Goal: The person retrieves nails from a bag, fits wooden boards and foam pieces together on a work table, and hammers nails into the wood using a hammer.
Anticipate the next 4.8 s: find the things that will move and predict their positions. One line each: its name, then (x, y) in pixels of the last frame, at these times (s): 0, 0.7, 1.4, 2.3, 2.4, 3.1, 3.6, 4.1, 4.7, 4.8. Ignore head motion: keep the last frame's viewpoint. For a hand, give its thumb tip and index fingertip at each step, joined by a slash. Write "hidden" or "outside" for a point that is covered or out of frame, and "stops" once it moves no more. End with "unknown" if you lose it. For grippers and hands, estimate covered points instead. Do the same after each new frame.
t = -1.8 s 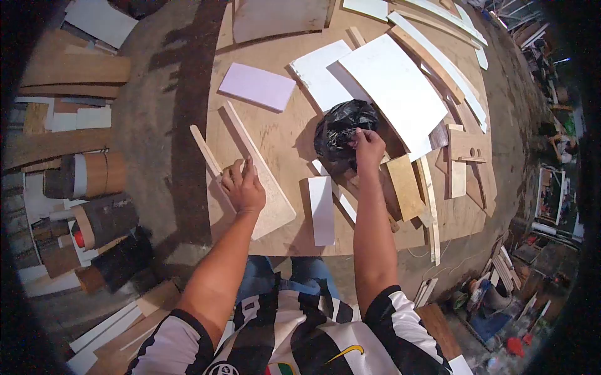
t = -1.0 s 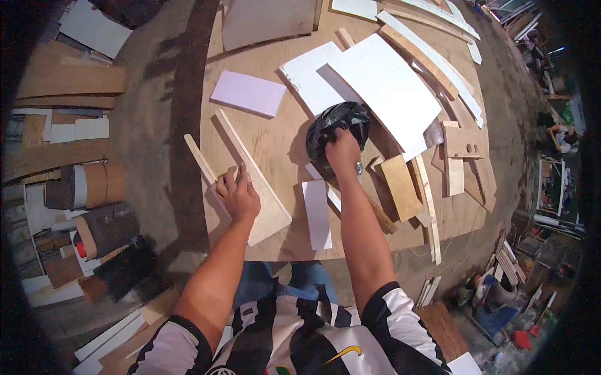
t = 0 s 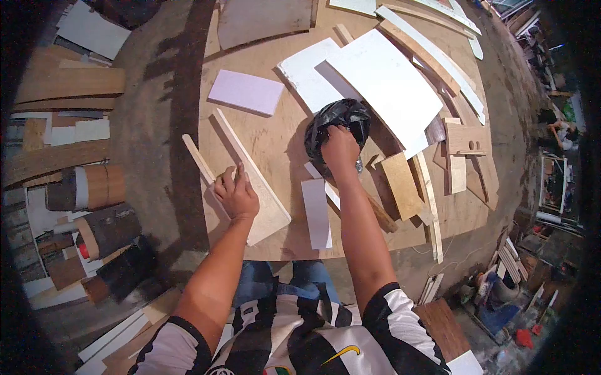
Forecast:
hammer with wooden handle: (375, 207) (375, 207) (375, 207) (375, 207) (375, 207) (375, 207) (375, 207) (375, 207) (291, 262) (264, 282)
right hand: (329, 137)/(329, 132) (330, 136)/(331, 135) (345, 144)/(344, 131) (289, 224)/(287, 220) (289, 223)/(287, 219) (289, 220)/(286, 219) (286, 222)/(285, 219) (331, 211)/(345, 204) (341, 234)/(345, 224) (323, 254)/(332, 239)

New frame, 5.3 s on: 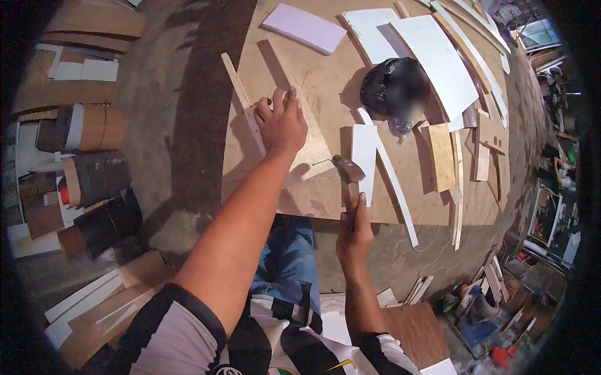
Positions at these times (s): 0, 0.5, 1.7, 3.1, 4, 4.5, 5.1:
right hand: (344, 216)/(361, 195) (350, 221)/(368, 198) (342, 215)/(353, 193) (338, 210)/(355, 189) (338, 208)/(353, 186) (339, 207)/(355, 184) (337, 210)/(351, 187)

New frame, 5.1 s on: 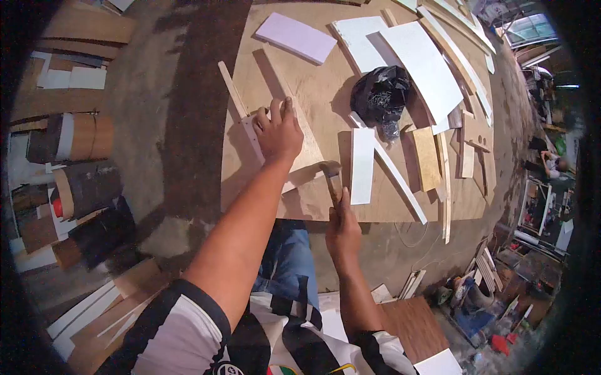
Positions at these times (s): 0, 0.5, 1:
hammer with wooden handle: (336, 195) (363, 197) (372, 162)
right hand: (333, 213)/(345, 191) (358, 205)/(372, 190) (369, 170)/(380, 158)

